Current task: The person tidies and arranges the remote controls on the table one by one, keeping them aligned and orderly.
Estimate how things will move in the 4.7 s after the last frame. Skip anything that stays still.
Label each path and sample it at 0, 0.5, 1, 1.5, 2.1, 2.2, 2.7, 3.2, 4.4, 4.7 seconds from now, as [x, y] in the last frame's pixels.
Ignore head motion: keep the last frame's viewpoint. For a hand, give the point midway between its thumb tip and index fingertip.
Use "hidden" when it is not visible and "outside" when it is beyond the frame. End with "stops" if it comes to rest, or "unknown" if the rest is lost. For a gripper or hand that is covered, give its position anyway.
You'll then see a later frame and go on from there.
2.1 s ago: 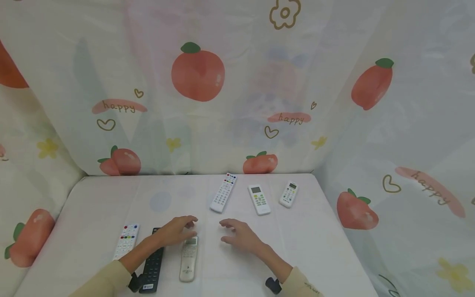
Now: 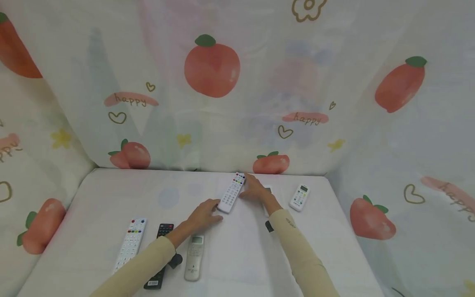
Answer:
white TV remote with colored buttons: [232, 192] [230, 198] [231, 199] [232, 202] [233, 211] [233, 212] [232, 224] [232, 235] [235, 241] [235, 241]
left hand: [230, 208] [230, 210] [231, 211] [232, 215] [236, 224] [236, 227] [239, 240] [240, 253] [243, 262] [242, 263]
right hand: [251, 183] [250, 188] [251, 189] [252, 190] [250, 198] [250, 199] [248, 208] [246, 218] [247, 224] [247, 224]

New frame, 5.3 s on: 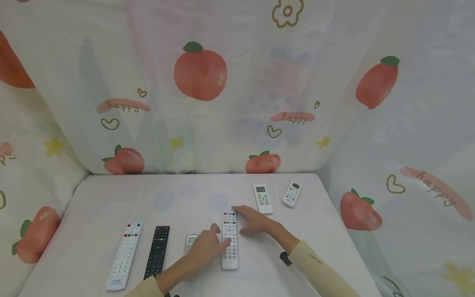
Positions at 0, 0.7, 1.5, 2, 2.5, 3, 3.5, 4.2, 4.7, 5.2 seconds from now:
white AC remote with green and yellow buttons: [263, 199] [263, 199] [263, 199] [262, 199] [262, 199] [263, 203] [262, 202] [261, 208] [265, 217] [266, 228]
left hand: [235, 236] [253, 214] [265, 209] [268, 208] [269, 210] [269, 209] [265, 208] [264, 214] [269, 224] [272, 235]
right hand: [245, 219] [259, 213] [276, 194] [274, 188] [275, 188] [275, 191] [276, 191] [274, 196] [277, 205] [277, 214]

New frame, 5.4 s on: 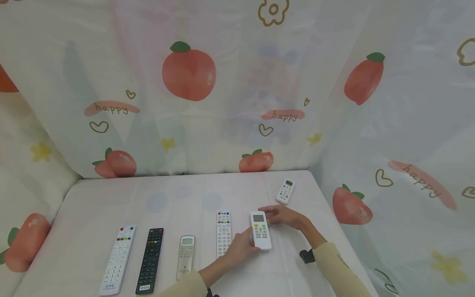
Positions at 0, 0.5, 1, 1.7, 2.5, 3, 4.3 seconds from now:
left hand: [265, 237] [265, 244] [266, 244] [268, 243] [287, 210] [282, 195] [286, 198]
right hand: [271, 215] [272, 220] [273, 221] [274, 218] [295, 207] [300, 198] [295, 199]

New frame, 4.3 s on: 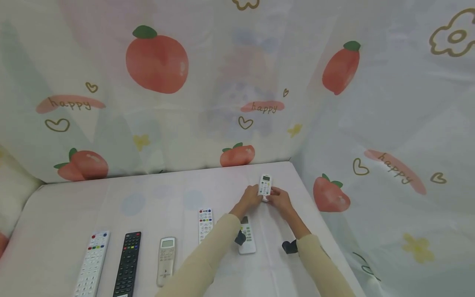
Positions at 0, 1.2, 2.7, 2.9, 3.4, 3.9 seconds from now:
small white AC remote: [265, 187] [273, 196] [282, 229] [283, 231] [286, 230] hidden
left hand: [268, 191] [276, 198] [289, 232] stops
right hand: [278, 192] [288, 201] [298, 234] stops

